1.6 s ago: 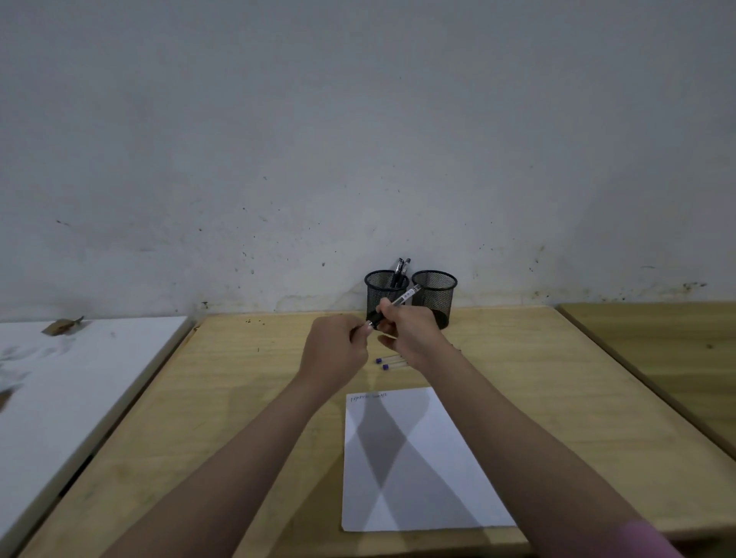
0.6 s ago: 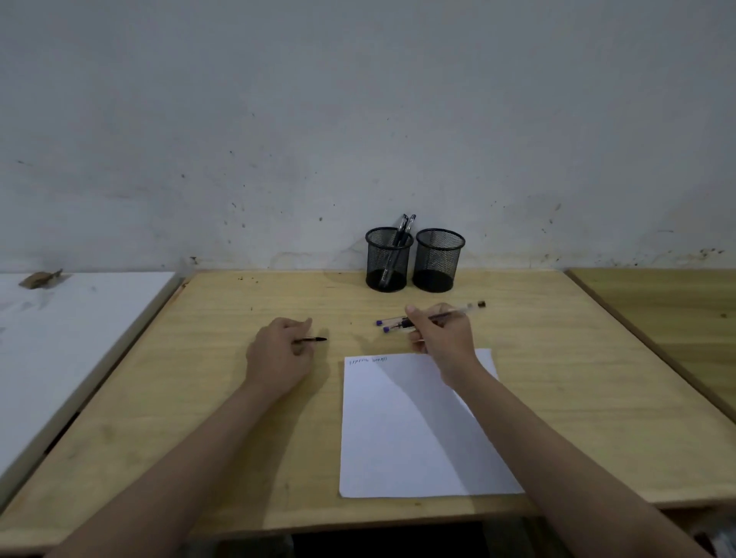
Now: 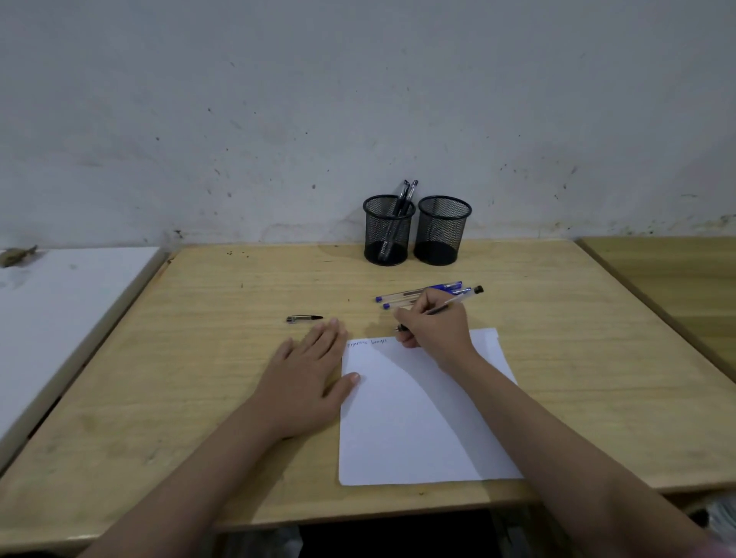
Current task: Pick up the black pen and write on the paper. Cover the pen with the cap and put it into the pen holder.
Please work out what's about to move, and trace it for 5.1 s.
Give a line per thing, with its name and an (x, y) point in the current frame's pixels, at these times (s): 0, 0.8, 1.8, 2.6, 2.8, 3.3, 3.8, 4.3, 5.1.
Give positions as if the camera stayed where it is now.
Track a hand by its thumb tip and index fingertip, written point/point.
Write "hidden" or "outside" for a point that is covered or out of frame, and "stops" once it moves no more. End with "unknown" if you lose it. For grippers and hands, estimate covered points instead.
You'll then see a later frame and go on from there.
black gel pen: (440, 307) (444, 310) (450, 310) (455, 309) (476, 310) (455, 299) (428, 296) (427, 293) (399, 274)
clear pen cap with black clip: (304, 319) (304, 319) (304, 319) (304, 319) (304, 319) (315, 314) (363, 309) (375, 312) (366, 275)
left hand: (354, 374)/(346, 321) (354, 372)/(352, 324) (354, 372)/(350, 325) (354, 373)/(352, 326) (350, 367)/(348, 328) (308, 318)/(310, 316) (358, 319)/(359, 312) (355, 320)/(369, 318) (346, 277)/(355, 274)
right hand: (397, 311)/(419, 319) (411, 319)/(428, 320) (418, 318)/(435, 317) (422, 316)/(441, 318) (437, 303)/(456, 314) (432, 288)/(425, 301) (402, 291)/(399, 297) (398, 291)/(399, 300) (381, 280)/(385, 268)

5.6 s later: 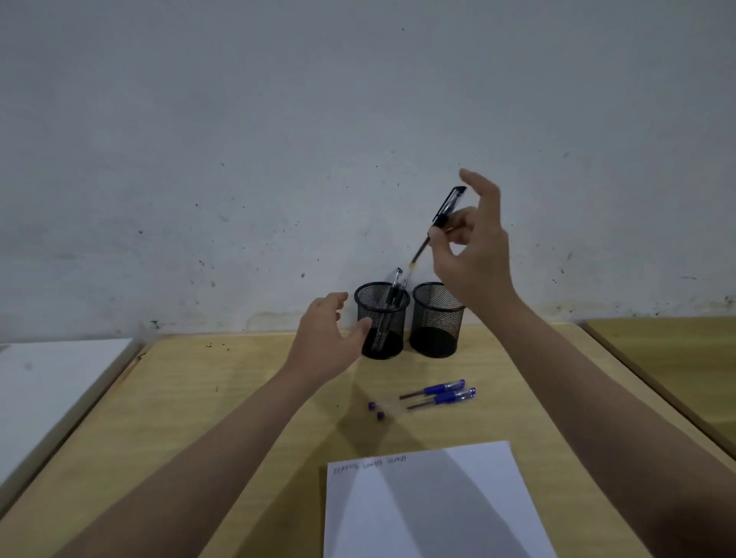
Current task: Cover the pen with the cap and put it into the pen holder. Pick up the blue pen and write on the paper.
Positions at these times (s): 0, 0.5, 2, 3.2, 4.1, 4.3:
black gel pen: (432, 234) (399, 301) (390, 319) stops
clear pen cap with black clip: (453, 199) (410, 272) (398, 284) stops
blue gel pen: (427, 405) (427, 405) (423, 370) (471, 402) (464, 425) (464, 426)
clear pen cap with blue clip: (463, 396) (463, 396) (388, 430) (271, 461) (272, 477) (272, 477)
left hand: (370, 318)/(347, 291) (383, 300)/(363, 300) (344, 448)/(326, 404) (268, 457)/(276, 435) (339, 544)/(340, 461) (339, 544)/(340, 462)
right hand: (435, 230)/(460, 178) (410, 279)/(414, 258) (404, 392)/(410, 378) (440, 406)/(441, 412) (426, 436)/(439, 439) (428, 436)/(444, 439)

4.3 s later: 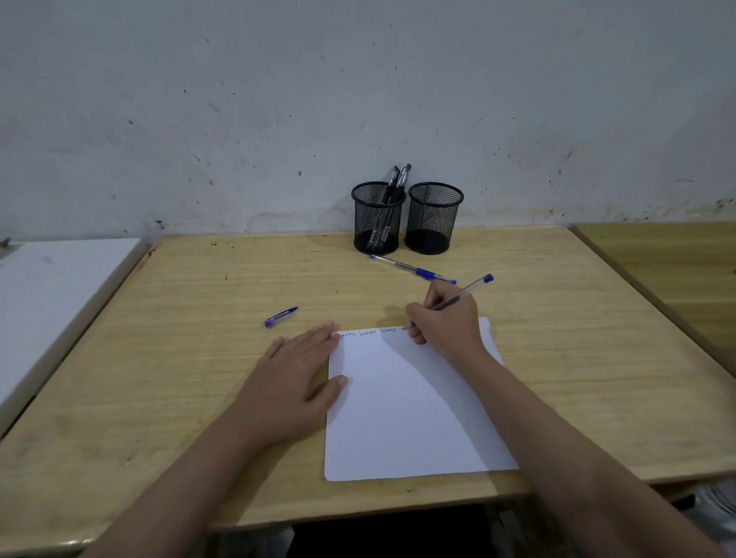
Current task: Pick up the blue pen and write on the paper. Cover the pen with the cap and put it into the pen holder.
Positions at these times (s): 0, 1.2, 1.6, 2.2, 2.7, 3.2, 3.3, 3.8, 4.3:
blue gel pen: (450, 301) (458, 301) (460, 301) (463, 301) (479, 298) (446, 291) (438, 287) (427, 270) (409, 264)
clear pen cap with blue clip: (281, 316) (281, 316) (281, 316) (281, 316) (281, 316) (294, 322) (309, 311) (343, 303) (355, 308)
left hand: (341, 379)/(341, 329) (342, 379)/(342, 329) (341, 379)/(341, 329) (342, 381)/(342, 330) (301, 338)/(293, 306) (302, 328)/(303, 308) (319, 314)/(318, 299) (354, 312)/(352, 290) (353, 310)/(366, 291)
right hand: (417, 312)/(431, 311) (427, 310)/(444, 311) (429, 309)/(446, 310) (433, 310)/(451, 311) (431, 283)/(447, 303) (421, 283)/(414, 291) (411, 280)/(401, 287) (396, 264)/(387, 273) (368, 277)/(366, 287)

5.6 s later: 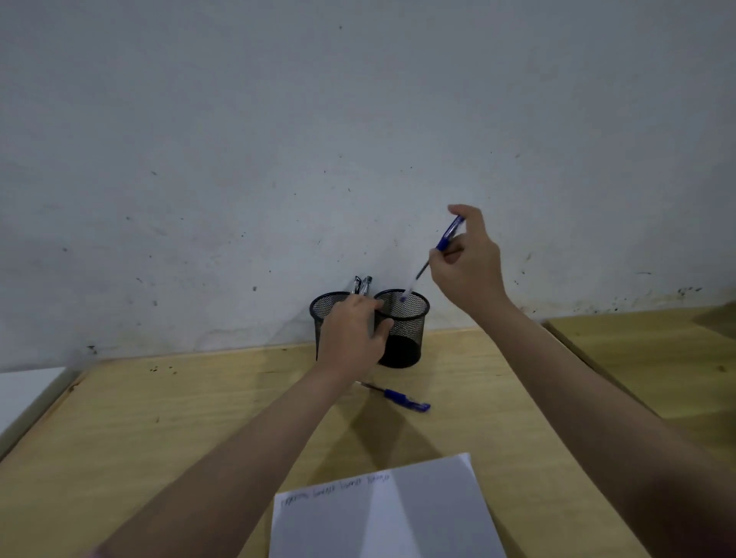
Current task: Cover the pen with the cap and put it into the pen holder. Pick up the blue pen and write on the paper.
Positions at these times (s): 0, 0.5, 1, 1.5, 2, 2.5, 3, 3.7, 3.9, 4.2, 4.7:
blue gel pen: (432, 259) (403, 317) stops
clear pen cap with blue clip: (454, 228) (410, 288) stops
blue gel pen: (384, 392) (384, 392) (384, 392) (365, 391) (384, 370) (370, 370) (429, 396) (456, 442) (446, 435) stops
clear pen cap with blue clip: (416, 405) (416, 405) (394, 405) (366, 406) (329, 407) (336, 407) (244, 468) (241, 480) stops
left hand: (392, 320)/(381, 304) (393, 319)/(386, 310) (316, 402)/(310, 371) (260, 477)/(258, 438) (336, 447)/(318, 406) (337, 413)/(336, 419) (245, 468)/(246, 465) outside/(290, 496) stops
right hand: (438, 251)/(448, 210) (425, 294)/(434, 264) (407, 391)/(402, 382) (396, 402)/(385, 385) (338, 397)/(346, 390) (347, 366)/(346, 384) (398, 399)/(403, 421) (405, 441)/(423, 454) (410, 443)/(425, 451) (412, 450)/(427, 453) (417, 449)/(433, 451)

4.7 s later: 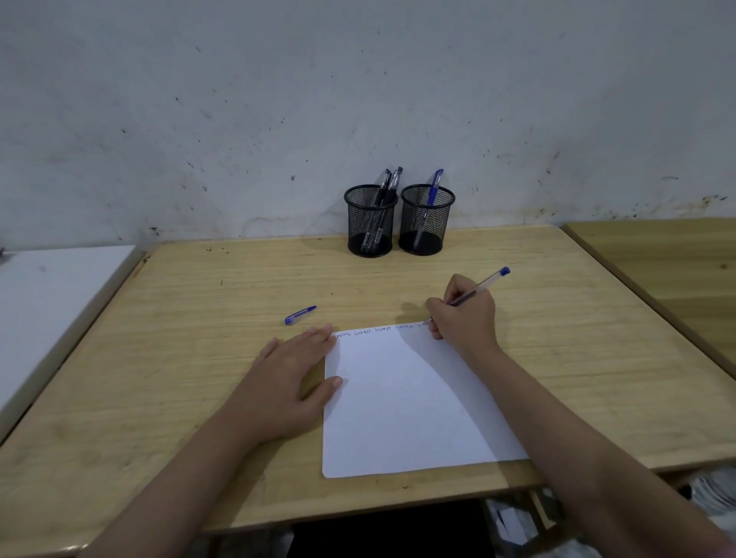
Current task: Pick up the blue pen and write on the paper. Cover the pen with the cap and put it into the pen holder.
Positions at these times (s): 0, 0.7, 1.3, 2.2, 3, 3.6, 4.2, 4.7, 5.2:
blue gel pen: (467, 296) (470, 295) (474, 295) (492, 290) (445, 289) (428, 291) (409, 292) (459, 186) (445, 202)
clear pen cap with blue clip: (300, 315) (300, 315) (300, 315) (300, 315) (352, 294) (360, 308) (357, 286) (488, 144) (461, 169)
left hand: (336, 379)/(337, 330) (337, 378)/(337, 329) (337, 378)/(337, 330) (326, 359)/(328, 335) (345, 303)/(351, 290) (348, 309)/(363, 305) (357, 283)/(363, 279) (407, 210)/(394, 191) (424, 203)/(408, 204)
right hand: (437, 308)/(451, 306) (442, 307)/(458, 306) (445, 306)/(463, 306) (452, 278)/(474, 299) (404, 290)/(408, 285) (384, 304)/(386, 293) (377, 299)/(386, 277) (464, 167)/(497, 125) (457, 174)/(465, 163)

